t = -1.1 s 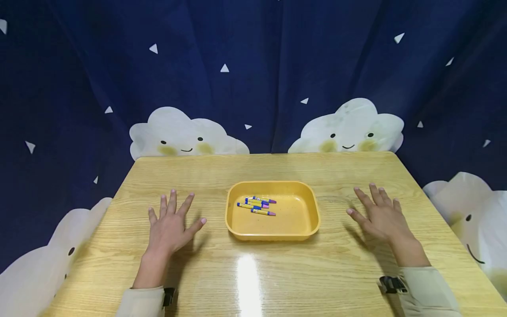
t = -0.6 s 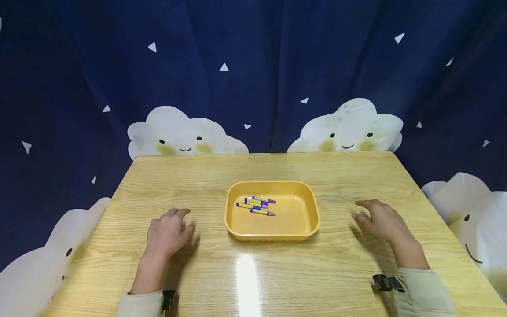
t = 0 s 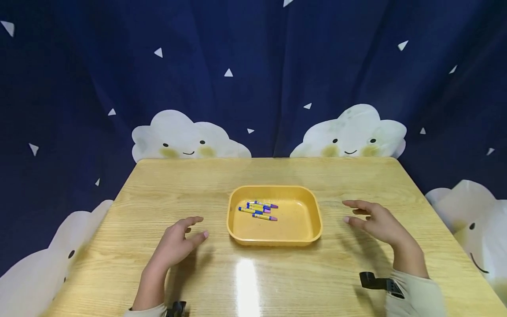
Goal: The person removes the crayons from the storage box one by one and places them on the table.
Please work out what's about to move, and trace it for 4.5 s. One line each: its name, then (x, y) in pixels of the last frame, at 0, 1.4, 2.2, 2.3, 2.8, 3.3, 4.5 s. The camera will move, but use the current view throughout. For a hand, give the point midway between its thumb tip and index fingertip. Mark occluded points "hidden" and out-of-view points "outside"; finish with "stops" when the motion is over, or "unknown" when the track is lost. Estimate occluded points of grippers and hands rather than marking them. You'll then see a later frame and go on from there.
lilac crayon with yellow wrapper: (265, 217) (265, 217) (265, 217) (265, 217) (263, 217) (266, 215) (289, 202)
left hand: (207, 224) (236, 220) stops
right hand: (345, 209) (293, 197) (274, 208) (273, 209) (271, 218) (273, 215) (298, 202)

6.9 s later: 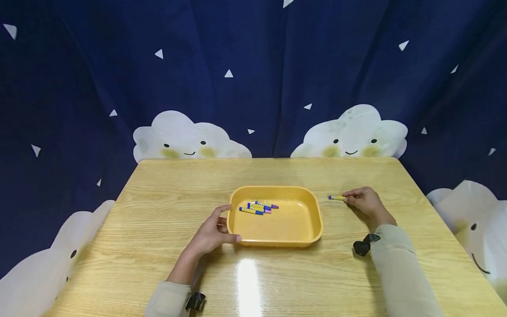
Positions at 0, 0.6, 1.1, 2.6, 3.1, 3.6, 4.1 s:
right hand: (347, 197) (344, 191) (328, 191) (277, 201) (274, 205) (276, 210) (280, 205)

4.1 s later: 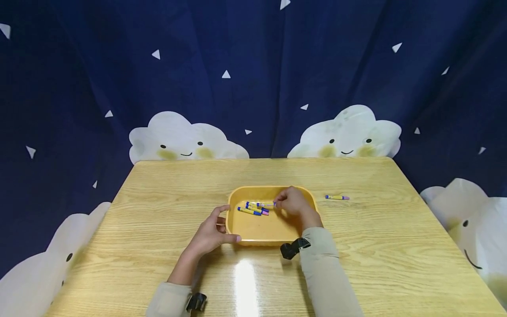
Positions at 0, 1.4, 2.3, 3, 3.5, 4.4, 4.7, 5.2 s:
purple crayon with yellow wrapper: (269, 204) (299, 199) (329, 200) (341, 202) stops
right hand: (278, 205) (311, 200) (340, 201) (351, 202) (349, 203) (349, 201) (350, 200) (335, 194)

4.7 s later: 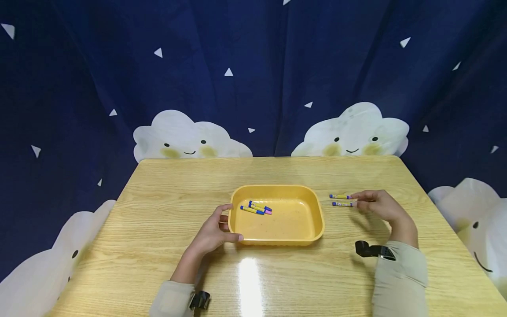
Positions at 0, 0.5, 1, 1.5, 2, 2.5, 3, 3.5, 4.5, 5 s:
dark blue crayon with yellow wrapper: (261, 206) (261, 206) (261, 206) (261, 206) (261, 206) (261, 206) (260, 206) (262, 207) (267, 206) (281, 204)
right hand: (354, 200) (339, 194) (314, 191) (294, 194) (277, 198) (267, 202) (267, 208) (268, 213) (274, 206) (289, 205)

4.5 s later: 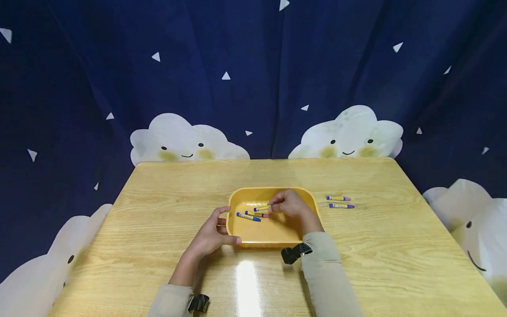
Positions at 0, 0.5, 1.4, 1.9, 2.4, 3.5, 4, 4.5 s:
dark blue crayon with yellow wrapper: (265, 208) (279, 206) (306, 203) (324, 205) (338, 209) (345, 216) stops
right hand: (272, 207) (287, 207) (313, 203) (329, 205) (345, 209) (350, 216) (352, 211) (343, 200)

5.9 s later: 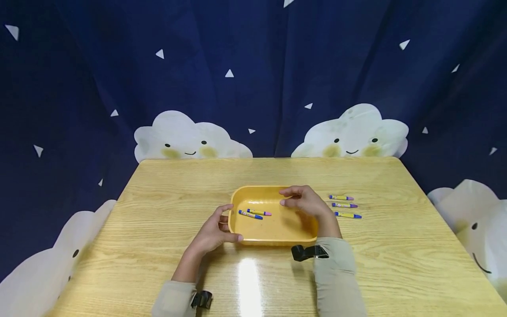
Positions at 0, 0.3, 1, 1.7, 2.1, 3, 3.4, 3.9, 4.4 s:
pink crayon with yellow wrapper: (259, 212) (259, 212) (259, 212) (260, 213) (262, 212) (276, 207) (293, 206) (316, 206) (333, 209)
right hand: (283, 198) (274, 200) (263, 209) (266, 214) (268, 211) (283, 206) (300, 206) (320, 205) (339, 208)

